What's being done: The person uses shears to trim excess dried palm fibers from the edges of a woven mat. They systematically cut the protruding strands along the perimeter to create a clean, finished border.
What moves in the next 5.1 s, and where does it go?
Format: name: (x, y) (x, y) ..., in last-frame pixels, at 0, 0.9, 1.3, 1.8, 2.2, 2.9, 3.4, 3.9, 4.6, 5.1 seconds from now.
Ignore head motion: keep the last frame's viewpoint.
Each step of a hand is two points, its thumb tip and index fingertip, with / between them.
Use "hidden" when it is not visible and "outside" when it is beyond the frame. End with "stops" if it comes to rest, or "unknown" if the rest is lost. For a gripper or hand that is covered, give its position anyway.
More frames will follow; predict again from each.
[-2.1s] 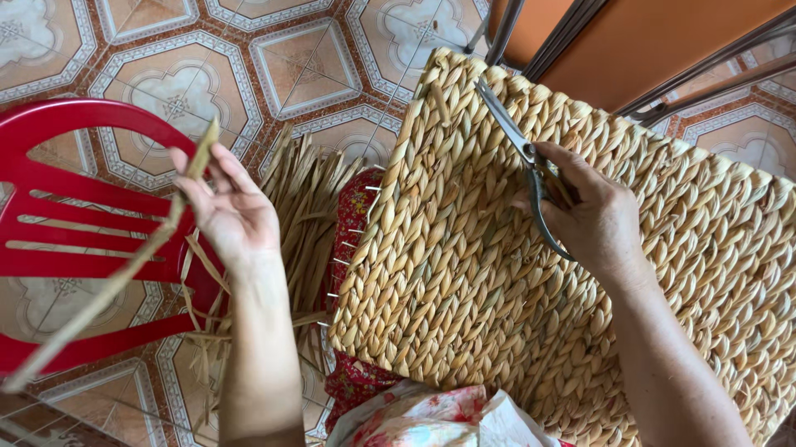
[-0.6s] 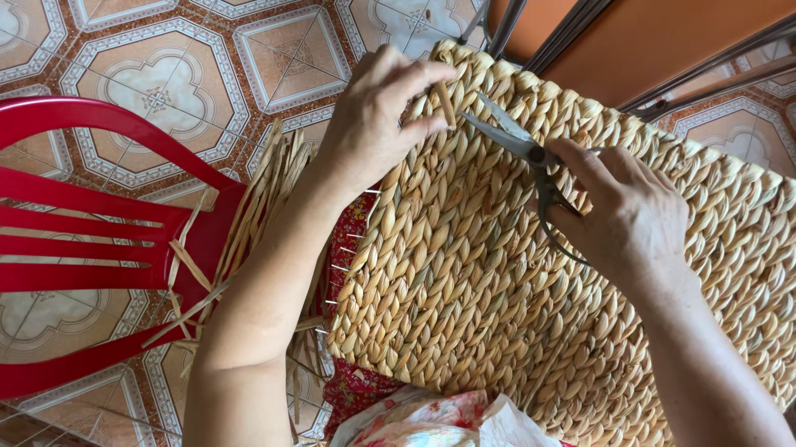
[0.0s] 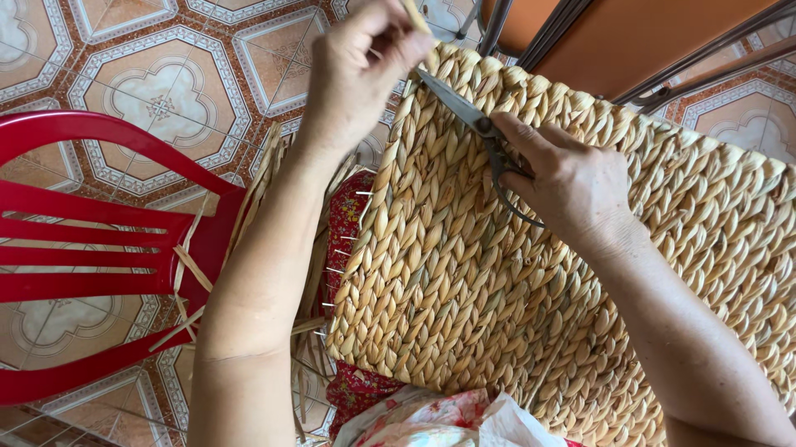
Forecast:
metal shears: (485, 127) (493, 203) (474, 226) (454, 231) (420, 230) (514, 251) (471, 212) (494, 205) (489, 173) (577, 151)
woven fiber mat: (556, 248) (556, 248) (548, 247) stops
short pale fiber piece: (415, 17) (380, 102) (368, 129) (359, 132) (352, 138) (346, 194) (372, 227) (369, 145) (432, 137) (533, 87)
left hand: (427, 38)/(422, 43) (410, 150)/(413, 142) (404, 135)/(388, 151) (402, 144)/(402, 148) (400, 144)/(397, 148) (386, 174)/(372, 172) (399, 183)/(391, 176) (398, 112)/(398, 118) (423, 86)/(425, 93) (515, 75)/(507, 65)
right hand: (501, 162)/(498, 116) (510, 246)/(508, 193) (486, 263)/(483, 213) (458, 269)/(457, 223) (444, 254)/(412, 233) (500, 300)/(515, 251) (495, 257)/(482, 199) (507, 239)/(503, 195) (506, 214)/(500, 167) (574, 207)/(592, 150)

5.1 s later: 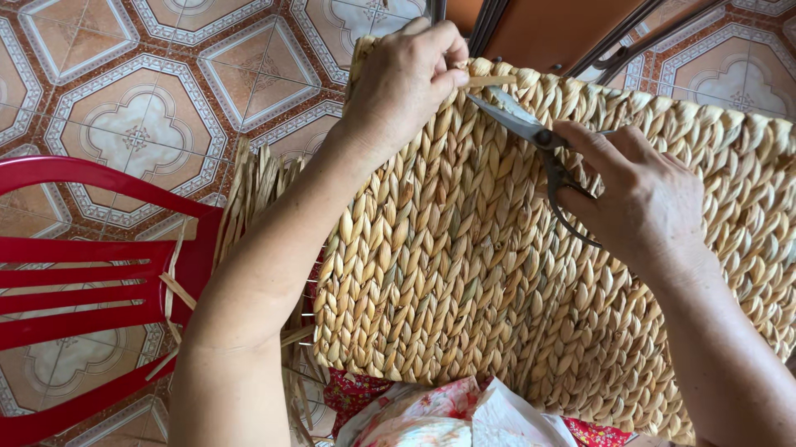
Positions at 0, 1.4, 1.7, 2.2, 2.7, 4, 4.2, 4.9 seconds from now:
metal shears: (545, 138) (487, 245) (487, 243) (461, 286) (524, 243) (509, 235) (538, 227) (546, 219)
short pale fiber piece: (488, 82) (419, 253) stops
left hand: (468, 73)/(457, 66) (411, 204)/(401, 202) (407, 205)/(398, 203) (391, 166)/(386, 163) (441, 187)/(429, 186) (447, 172)/(440, 174) (426, 146)/(426, 143) (469, 169)/(459, 168)
right hand: (551, 194)/(559, 134) (509, 289)/(495, 233) (503, 287)/(493, 232) (483, 306)/(467, 269) (534, 278)/(532, 232) (526, 270)/(519, 223) (543, 259)/(545, 217) (549, 256)/(551, 211)

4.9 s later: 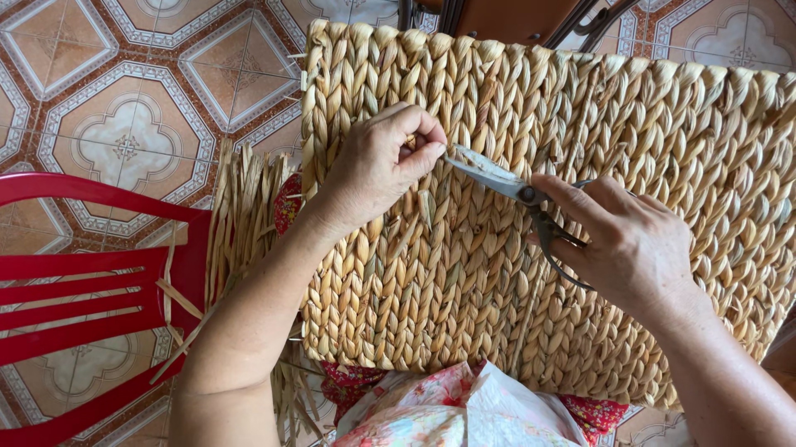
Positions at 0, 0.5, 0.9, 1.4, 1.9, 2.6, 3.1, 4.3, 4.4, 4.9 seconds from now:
metal shears: (527, 194) (544, 188) (563, 161) (541, 165) (596, 137) (585, 109) (581, 116) (636, 131) (637, 133) (641, 219)
left hand: (441, 149)/(432, 148) (437, 96)/(429, 98) (491, 90)/(477, 95) (488, 71)/(479, 74) (538, 47)/(525, 43) (537, 35)/(522, 40) (536, 8)/(530, 14) (606, 65)/(604, 66) (609, 54)/(609, 57) (553, 165)/(565, 143)
right hand: (534, 231)/(531, 185) (546, 224)/(552, 180) (565, 206)/(576, 154) (549, 202)/(551, 157) (594, 190)/(615, 133) (587, 160)/(604, 105) (592, 164)/(604, 115) (627, 185)/(654, 130) (629, 185)/(652, 135) (632, 268)/(653, 216)

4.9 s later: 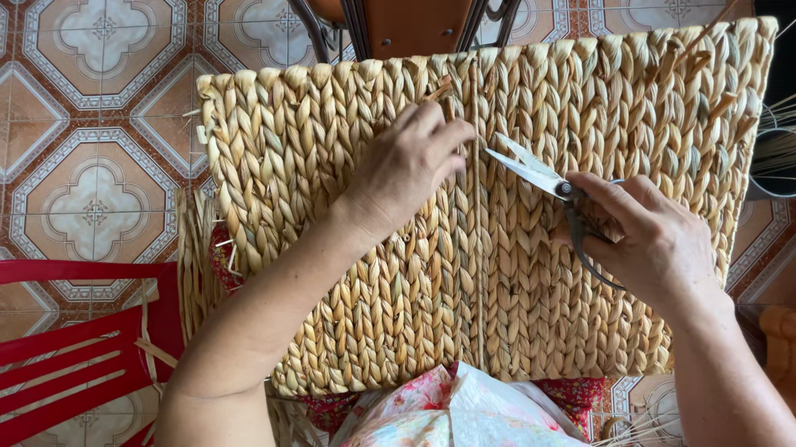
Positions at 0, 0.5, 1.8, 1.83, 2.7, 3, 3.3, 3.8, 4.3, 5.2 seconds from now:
metal shears: (565, 189) (523, 171) (535, 180) (539, 178) (511, 243) (495, 255) (470, 270) (455, 285) (438, 270) (432, 269)
left hand: (465, 157)/(467, 134) (459, 130)/(449, 132) (431, 88)/(415, 93) (433, 87)/(412, 88) (391, 201)/(386, 197) (255, 171)/(234, 150) (381, 187)/(375, 176) (408, 197)/(396, 196) (412, 180)/(405, 178) (412, 180)/(409, 178)
right hand: (568, 238)/(574, 184) (543, 217)/(532, 159) (539, 217)/(537, 175) (541, 217)/(543, 175) (525, 283)/(521, 235) (500, 315)/(503, 250) (476, 323)/(474, 257) (456, 330)/(457, 266) (485, 297)/(453, 348) (468, 302)/(435, 282)

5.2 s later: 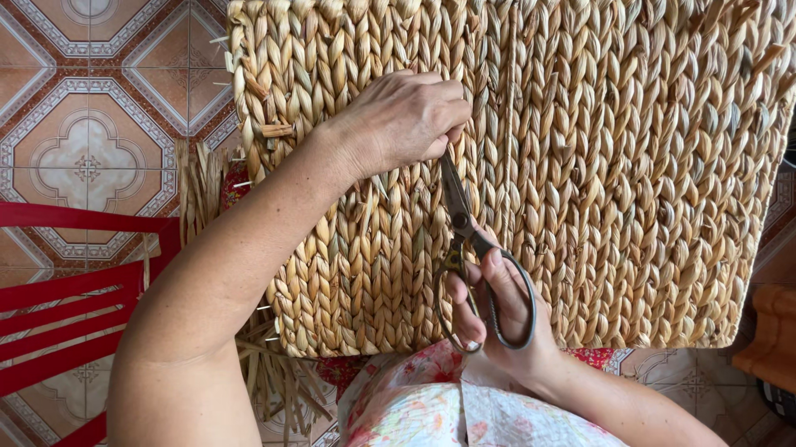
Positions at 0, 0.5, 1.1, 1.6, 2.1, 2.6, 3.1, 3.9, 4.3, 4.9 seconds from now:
metal shears: (460, 221) (463, 213) (528, 220) (602, 193) (675, 165) (747, 139) (596, 156) (612, 180) (583, 197) (695, 132)
woven fiber mat: (506, 174) (506, 174) (506, 174) (492, 161) (494, 143) (474, 162) (466, 150) stops
left hand: (441, 132)/(440, 128) (431, 141)/(433, 136) (390, 147)/(400, 118) (218, 169)/(243, 167) (140, 145)/(158, 125) (200, 144)/(179, 133) (521, 77)/(500, 63) (522, 152)/(525, 134) (524, 151)/(519, 142) (599, 3)/outside
right hand: (498, 255)/(460, 237) (502, 249)/(462, 220) (530, 267)/(535, 207) (740, 236)/(785, 199) (730, 206)/(767, 177) (729, 185)/(764, 156) (613, 201)/(625, 148) (630, 231)/(639, 170) (604, 241)/(603, 186) (689, 183)/(724, 130)

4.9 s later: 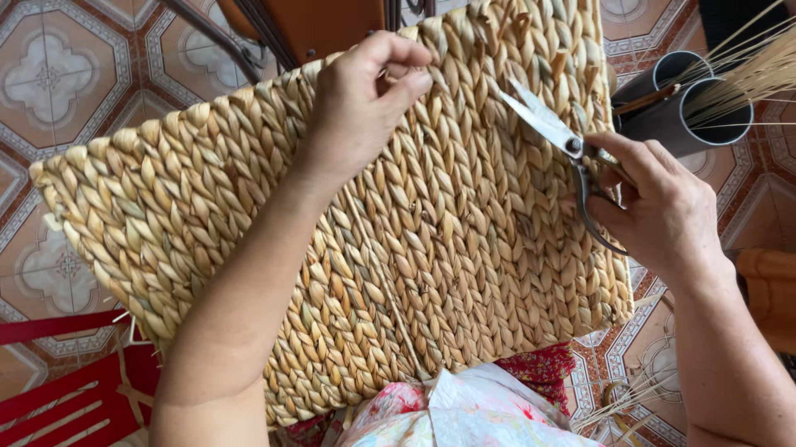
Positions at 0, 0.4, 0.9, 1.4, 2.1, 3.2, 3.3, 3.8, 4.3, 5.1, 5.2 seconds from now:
metal shears: (573, 147) (569, 109) (551, 107) (570, 118) (546, 123) (556, 112) (593, 111) (594, 136) (602, 142) (613, 136) (609, 142)
thin brown fiber strand: (507, 15) (507, 15) (493, 26) outside (490, 31) outside outside (564, 94) hidden hidden hidden
left hand: (429, 71)/(423, 65) (516, 26)/(498, 13) (520, 40)/(507, 37) (473, 11)/(468, 8) (488, 51)/(472, 50) outside outside (554, 51)/(541, 55) (548, 14)/(538, 19) (582, 67)/(573, 66) (577, 54)/(568, 57)
right hand: (585, 192)/(594, 141) (579, 161)/(592, 102) (566, 161)/(575, 100) (571, 173)/(589, 115) (556, 172)/(571, 118) (561, 163)/(572, 107) (577, 159)/(602, 107) (598, 184)/(611, 127) (592, 184)/(610, 137) (600, 189)/(626, 128) (600, 194)/(623, 134)

